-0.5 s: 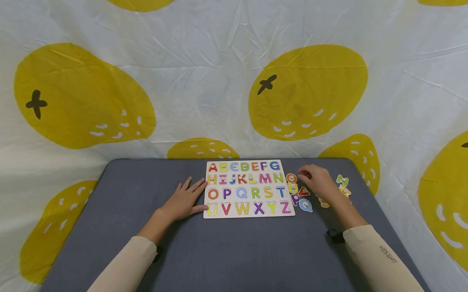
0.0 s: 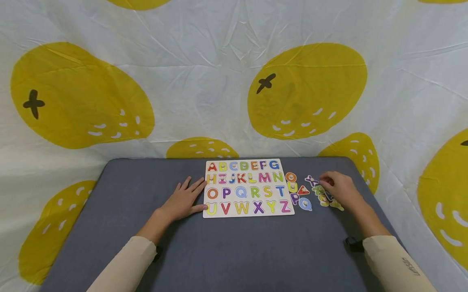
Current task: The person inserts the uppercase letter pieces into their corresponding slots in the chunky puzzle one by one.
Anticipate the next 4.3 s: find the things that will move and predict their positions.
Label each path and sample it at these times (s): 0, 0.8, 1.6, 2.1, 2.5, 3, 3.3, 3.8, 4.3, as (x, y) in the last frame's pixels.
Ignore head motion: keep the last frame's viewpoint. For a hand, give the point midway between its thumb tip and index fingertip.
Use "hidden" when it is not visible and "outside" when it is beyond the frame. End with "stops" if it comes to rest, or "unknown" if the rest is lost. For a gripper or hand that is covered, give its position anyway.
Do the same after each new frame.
green letter N piece: (341, 179) (341, 179) (338, 175) (309, 173) (285, 175) (277, 177) stops
right hand: (326, 181) (351, 180) (344, 177) (316, 174) (292, 176) (282, 178) (283, 177) (298, 177) (299, 178)

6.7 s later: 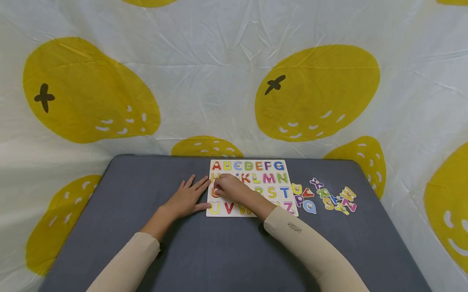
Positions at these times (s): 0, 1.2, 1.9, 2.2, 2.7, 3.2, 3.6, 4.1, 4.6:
purple letter P piece: (299, 200) (299, 200) (298, 200) (298, 200) (298, 198) (278, 193) (254, 192) (231, 193) (229, 191)
right hand: (219, 191) (244, 189) (296, 195) (303, 199) (304, 198) (284, 193) (259, 191) (238, 192) (234, 192)

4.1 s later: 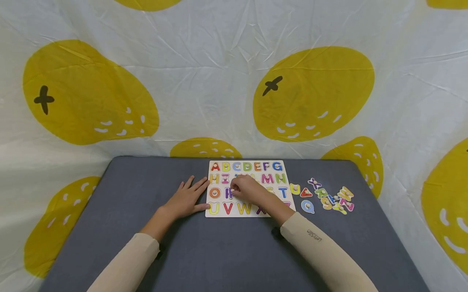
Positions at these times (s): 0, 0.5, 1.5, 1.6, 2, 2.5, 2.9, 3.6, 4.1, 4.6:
light blue letter Q piece: (308, 207) (308, 207) (308, 207) (308, 207) (308, 207) (306, 205) (304, 202) (264, 189) (245, 191) (242, 191)
right hand: (237, 192) (232, 192) (270, 189) (278, 190) (302, 198) (312, 207) (310, 203) (269, 192) (250, 192) (246, 194)

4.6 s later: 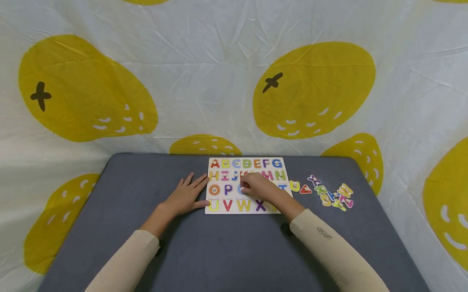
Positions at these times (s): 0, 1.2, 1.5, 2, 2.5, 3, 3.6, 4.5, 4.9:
green letter R piece: (321, 190) hidden hidden (319, 189) (317, 188) (295, 185) (263, 188) (257, 189) (257, 190)
right hand: (246, 191) (300, 192) (317, 190) (326, 191) (324, 188) (303, 184) (270, 187) (262, 189) (285, 193)

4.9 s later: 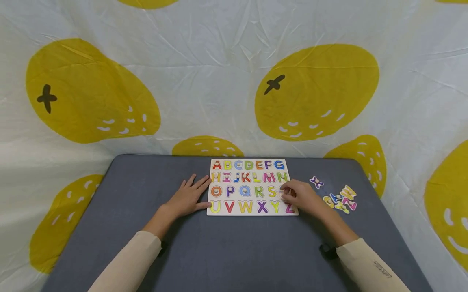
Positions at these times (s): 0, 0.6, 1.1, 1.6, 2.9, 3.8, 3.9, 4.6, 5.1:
yellow letter S piece: (329, 201) (329, 201) (328, 201) (319, 196) (272, 191) stops
right hand: (287, 195) (326, 200) (333, 204) (324, 199) (277, 192) (302, 190) (306, 191) (335, 193) (343, 198)

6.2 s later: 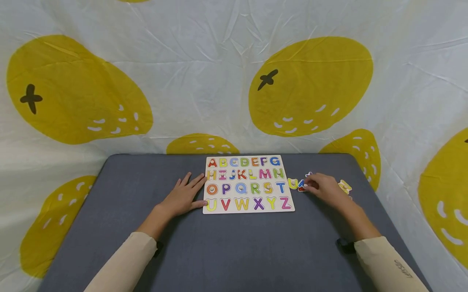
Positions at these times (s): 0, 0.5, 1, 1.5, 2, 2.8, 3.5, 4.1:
blue letter T piece: (301, 184) (282, 186) stops
yellow letter U piece: (292, 183) (292, 183) (292, 183) (292, 183) (292, 183) (291, 183) (267, 187) (229, 195)
right hand: (310, 188) (289, 188) (285, 189) (288, 188) (306, 185) (298, 184) (271, 188) (233, 197)

